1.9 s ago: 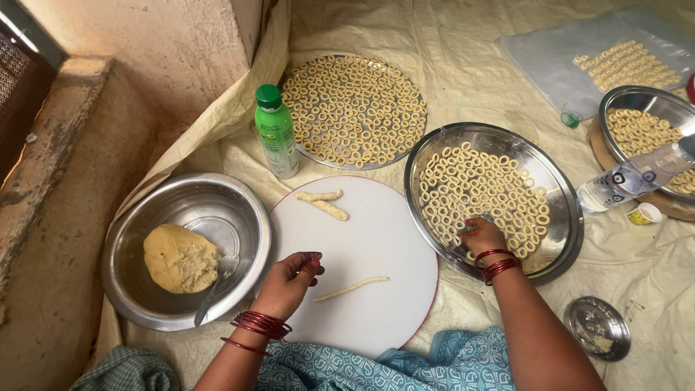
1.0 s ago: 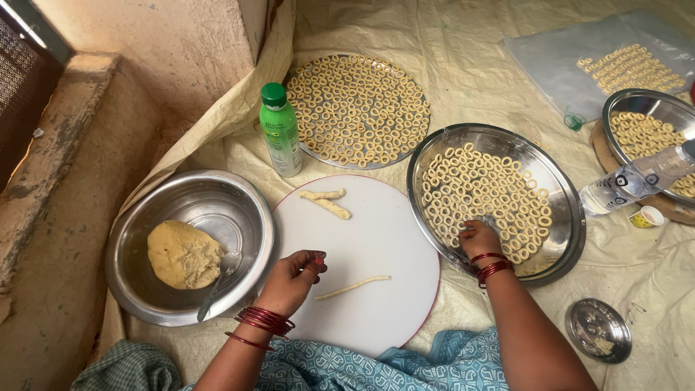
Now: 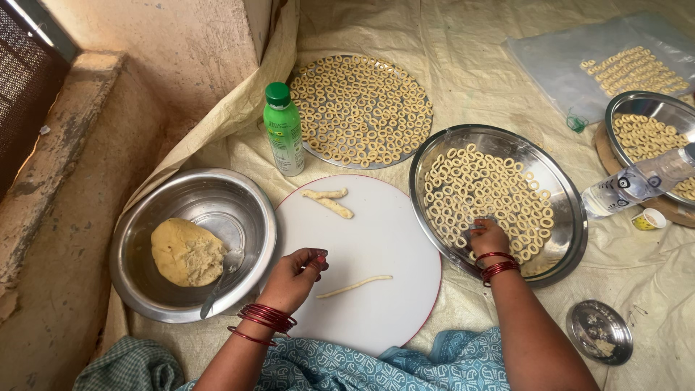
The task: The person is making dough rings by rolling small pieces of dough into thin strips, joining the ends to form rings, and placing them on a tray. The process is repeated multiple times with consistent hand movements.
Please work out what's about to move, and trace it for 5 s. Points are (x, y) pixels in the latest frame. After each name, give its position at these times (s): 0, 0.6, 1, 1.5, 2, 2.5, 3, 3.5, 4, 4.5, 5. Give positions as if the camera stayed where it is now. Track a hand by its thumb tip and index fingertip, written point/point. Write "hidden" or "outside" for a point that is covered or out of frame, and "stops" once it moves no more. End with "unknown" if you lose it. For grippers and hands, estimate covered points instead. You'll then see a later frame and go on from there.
thin dough strip: (355, 285) (355, 285) (355, 285) (355, 285) (355, 285) (355, 285) (355, 285) (355, 285) (337, 298) (355, 289) (353, 297)
left hand: (319, 263)/(325, 260) (318, 262)/(323, 257) (317, 262)/(323, 257) (316, 261)/(322, 256) (316, 262)/(322, 255) (316, 263)/(322, 257) (315, 262)/(322, 256) (318, 258)/(323, 253) (329, 267)/(329, 258) (346, 292)/(350, 282) (345, 285)/(343, 271)
right hand: (475, 235)/(477, 223) (505, 239)/(507, 218) (517, 242)/(519, 222) (522, 249)/(522, 226) (524, 253)/(521, 225) (512, 245)/(507, 219) (511, 248)/(503, 220) (438, 236)/(432, 218) (356, 296)/(355, 290) (357, 287)/(353, 277) (352, 296)/(344, 284)

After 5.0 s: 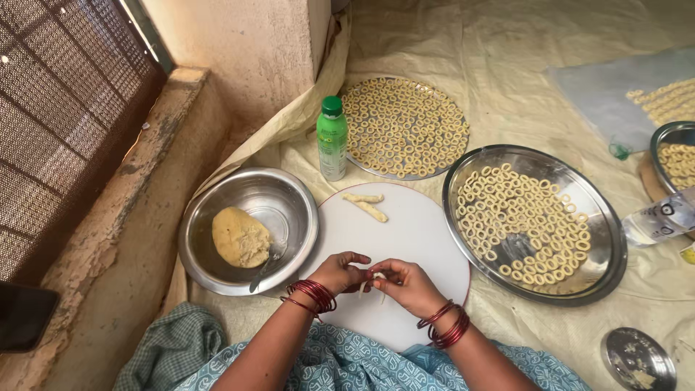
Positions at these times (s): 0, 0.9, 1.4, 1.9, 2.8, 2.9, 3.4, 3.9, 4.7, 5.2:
small dough piece: hidden (364, 276) (367, 275) (370, 265) (383, 261) (383, 260) (377, 259) (381, 259) (369, 263) (375, 258)
left hand: (371, 274)/(369, 264) (366, 268)/(366, 258) (362, 263)/(364, 252) (364, 259)/(367, 252) (369, 261)/(369, 248) (368, 261)/(367, 246) (372, 267)/(365, 246) (369, 263)/(367, 247) (373, 269)/(368, 248) (355, 246)/(368, 246)
right hand: (377, 284)/(370, 273) (384, 272)/(380, 268) (383, 275)/(381, 265) (372, 276)/(369, 267) (388, 267)/(386, 249) (388, 267)/(387, 248) (386, 268)/(388, 248) (386, 268)/(388, 248) (381, 275)/(380, 268) (382, 269)/(380, 259)

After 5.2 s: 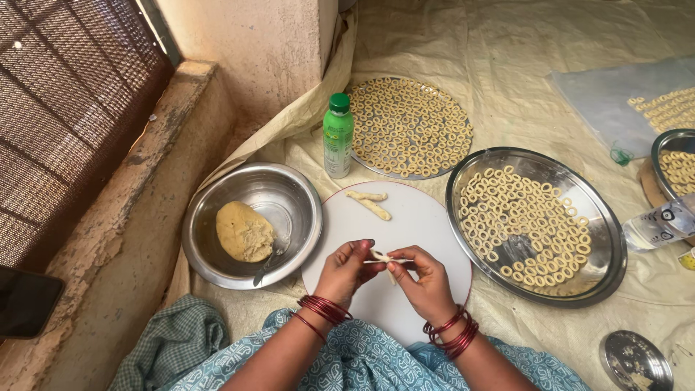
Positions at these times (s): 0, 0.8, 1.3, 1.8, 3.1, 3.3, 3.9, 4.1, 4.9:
small dough piece: (381, 256) (384, 301) hidden hidden hidden (400, 257) (397, 256) (393, 260) (391, 263)
left hand: (362, 245)/(374, 245) (342, 250)/(401, 248) (351, 263)/(402, 262) (354, 261)/(403, 259) (346, 247)/(408, 263) (383, 265)/(392, 253) (380, 262)/(382, 255) (385, 267)/(383, 256) (384, 271)/(383, 260)
right hand: (388, 267)/(386, 258) (389, 274)/(380, 242) (380, 277)/(380, 235) (370, 287)/(369, 243) (378, 291)/(379, 278) (405, 261)/(398, 251) (404, 264)/(406, 248) (402, 267)/(402, 255) (400, 273)/(397, 252)

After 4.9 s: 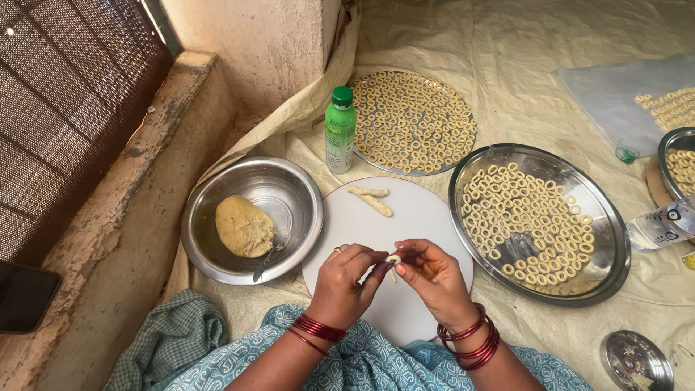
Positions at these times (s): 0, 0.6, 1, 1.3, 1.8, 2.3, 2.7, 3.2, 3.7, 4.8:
thin dough strip: (394, 275) (394, 275) (394, 275) (394, 275) (394, 275) (352, 242) (360, 239) (368, 240) (382, 234) hidden
left hand: (385, 268)/(385, 257) (388, 264)/(387, 263) (386, 265)/(387, 263) (373, 252)/(385, 249) (352, 236)/(366, 242) (357, 241)/(365, 244) (366, 262)/(366, 250) (365, 262)/(362, 260) (361, 243)/(374, 251) (366, 258)/(412, 257)
right hand: (401, 269)/(399, 249) (402, 264)/(406, 239) (398, 268)/(400, 239) (403, 262)/(405, 235) (413, 267)/(411, 255) (384, 269)/(387, 264) (382, 260)/(379, 257) (378, 267)/(374, 265) (385, 259)/(376, 259) (388, 273)/(381, 225)

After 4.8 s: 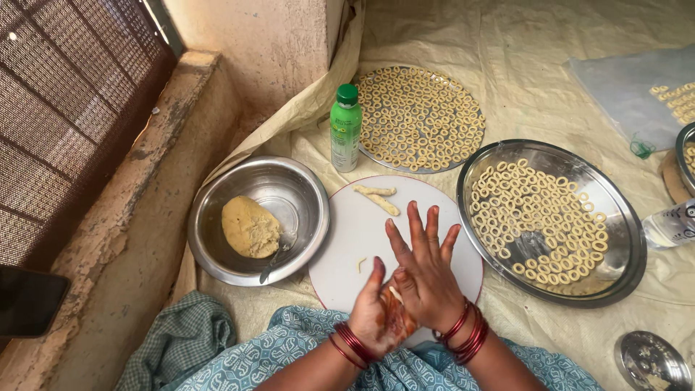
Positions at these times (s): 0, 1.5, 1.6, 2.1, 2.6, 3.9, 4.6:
left hand: (373, 258)/(420, 257) (360, 260)/(412, 257) (362, 264)/(406, 255) (355, 254)/(392, 242) (355, 248)/(396, 239) (352, 246)/(411, 243) (350, 247)/(412, 250)
right hand: (396, 276)/(388, 226) (393, 260)/(396, 222) (381, 282)/(382, 242) (371, 296)/(370, 251) (380, 286)/(380, 241) (379, 258)/(387, 220) (373, 261)/(383, 222)

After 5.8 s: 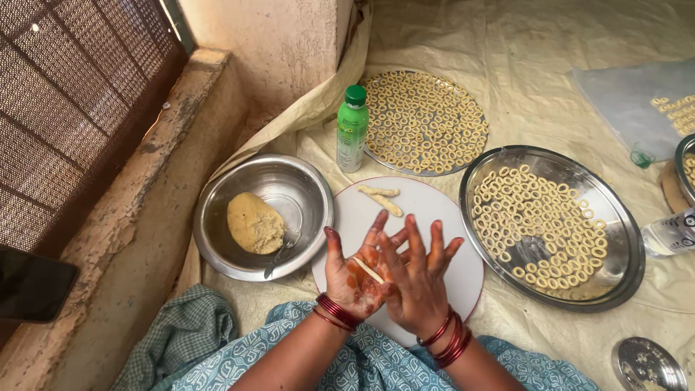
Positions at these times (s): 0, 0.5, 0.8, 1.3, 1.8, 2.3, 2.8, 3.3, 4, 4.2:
thin dough strip: (368, 270) (387, 281) hidden hidden hidden (399, 304) (398, 307) stops
left hand: (322, 226)/(390, 213) (346, 236)/(414, 228) (342, 237)/(405, 225) (362, 250)/(418, 241) (352, 249)/(398, 239) (361, 245)/(429, 252) (372, 247)/(434, 273) (369, 245)/(427, 272) stops
right hand: (382, 283)/(382, 235) (401, 255)/(405, 213) (381, 271)/(388, 226) (388, 279)/(393, 227) (370, 281)/(378, 236) (407, 249)/(413, 213) (389, 271)/(395, 226) (388, 279)/(390, 233) (390, 277)/(389, 235) (387, 282)/(388, 235)

